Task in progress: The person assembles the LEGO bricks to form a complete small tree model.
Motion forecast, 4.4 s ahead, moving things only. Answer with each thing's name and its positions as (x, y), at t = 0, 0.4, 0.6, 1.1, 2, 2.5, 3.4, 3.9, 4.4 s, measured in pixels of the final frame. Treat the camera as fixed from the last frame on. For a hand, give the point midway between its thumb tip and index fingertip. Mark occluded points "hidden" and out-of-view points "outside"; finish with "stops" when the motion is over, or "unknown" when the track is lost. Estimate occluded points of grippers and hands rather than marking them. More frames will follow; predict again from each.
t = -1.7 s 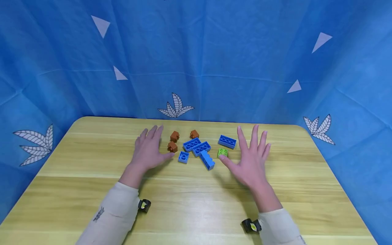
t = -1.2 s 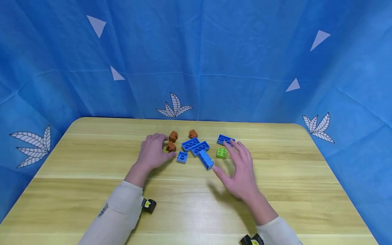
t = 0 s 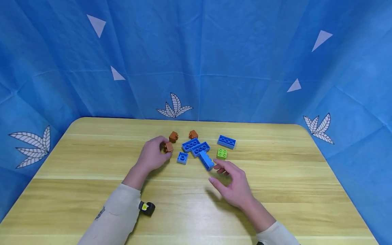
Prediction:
brown square brick: (168, 147) (167, 159) (172, 173) (180, 183) (185, 184) (185, 184) (185, 184) (191, 180) (197, 179)
brown square brick: (173, 137) (173, 137) (173, 137) (173, 137) (173, 137) (172, 138) (173, 158) (182, 166) (192, 173)
left hand: (172, 148) (173, 160) (175, 173) (185, 183) (176, 136) (176, 139) (177, 158) (186, 167) (195, 175)
right hand: (213, 169) (214, 168) (214, 168) (216, 167) (214, 173) (209, 175) (190, 185) (195, 180) (200, 179)

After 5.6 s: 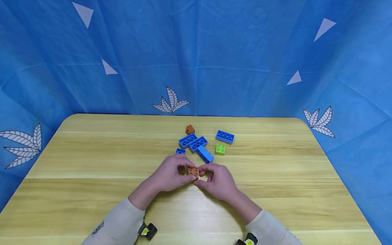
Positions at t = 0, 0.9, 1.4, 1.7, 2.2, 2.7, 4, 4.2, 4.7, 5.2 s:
brown square brick: (190, 129) (190, 129) (190, 129) (190, 130) (184, 128) (174, 124) (192, 167) (193, 170) (195, 170) (197, 171)
left hand: (198, 173) (185, 146) (184, 130) (189, 128) (187, 128) (179, 123) (195, 168) (197, 170) (199, 171) (200, 164)

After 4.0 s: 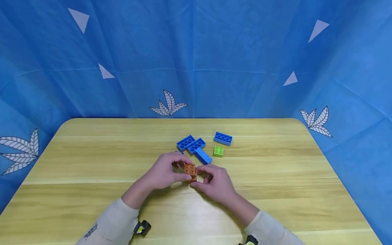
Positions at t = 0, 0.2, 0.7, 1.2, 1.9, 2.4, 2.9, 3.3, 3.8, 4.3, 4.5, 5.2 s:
brown square brick: (190, 169) (191, 172) (193, 173) (195, 173) (199, 175) (199, 175) (199, 175) (199, 172) stops
long blue brick: (203, 157) (203, 157) (203, 157) (203, 157) (204, 157) (202, 156) (197, 148) (187, 154) (189, 167) stops
left hand: (193, 170) (195, 172) (197, 174) (198, 167) (203, 153) (203, 152) (197, 150) (189, 154) (193, 165) stops
right hand: (194, 177) (194, 177) (195, 176) (197, 177) (200, 179) (198, 179) (198, 179) (199, 177) (199, 176) (198, 176) (198, 175) (207, 156)

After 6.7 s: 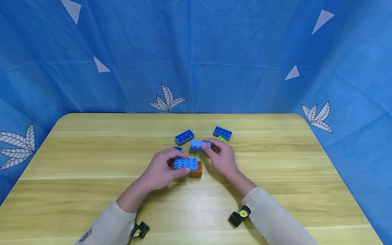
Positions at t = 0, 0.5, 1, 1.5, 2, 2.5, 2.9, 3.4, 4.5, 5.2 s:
long blue brick: (200, 146) (209, 150) (208, 161) stops
long blue brick: (184, 137) (184, 137) (184, 137) (184, 137) (184, 137) (184, 137) (191, 130) (194, 128) (175, 129) (169, 131)
blue square brick: (178, 149) (178, 149) (178, 149) (178, 149) (178, 149) (178, 149) (188, 143) stops
left hand: (191, 163) (190, 162) (191, 161) (191, 161) (190, 162) (175, 158) (183, 144) (192, 129) (175, 120) (177, 128)
right hand: (204, 143) (210, 147) (209, 158) (208, 159) (205, 161) (202, 162) stops

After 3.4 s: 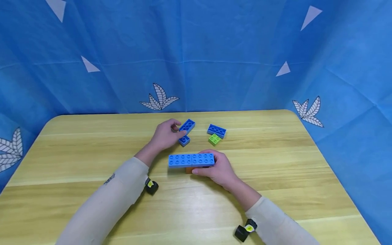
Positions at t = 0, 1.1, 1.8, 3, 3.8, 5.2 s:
long blue brick: (187, 127) (168, 129) (161, 132) (183, 152) (185, 156) (186, 157)
left hand: (186, 128) (168, 120) (170, 127) (187, 152) (191, 157) (188, 157)
right hand: (196, 162) (196, 164) (195, 164) (195, 163) (195, 164) (189, 141)

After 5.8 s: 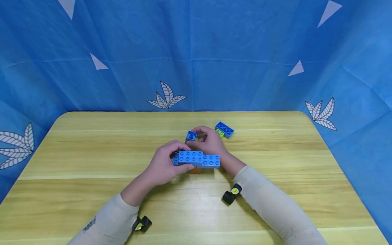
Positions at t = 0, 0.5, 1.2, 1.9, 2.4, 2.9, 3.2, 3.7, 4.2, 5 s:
brown square brick: (195, 171) (195, 170) (196, 167) (196, 166) (196, 166) (195, 166) (197, 163) stops
brown square brick: (195, 169) (195, 168) (196, 164) (197, 164) (197, 163) (195, 163) (197, 160) stops
long blue brick: (184, 163) (184, 163) (185, 158) (185, 158) (185, 158) (185, 157) (187, 155) stops
long blue brick: (191, 157) (190, 156) (192, 152) (191, 151) (191, 151) (191, 151) (192, 148) stops
blue square brick: (192, 137) (203, 133) (213, 144) (209, 151) (208, 151) (208, 152) (209, 148) stops
long blue brick: (225, 129) (225, 129) (225, 129) (225, 129) (225, 129) (225, 129) (225, 129) (225, 127) (235, 123) (216, 125)
left hand: (193, 158) (193, 157) (194, 153) (195, 153) (194, 153) (188, 153) (188, 151) stops
right hand: (191, 137) (203, 132) (214, 144) (210, 151) (208, 153) (230, 141) (231, 133) (232, 131) (240, 121) (223, 131)

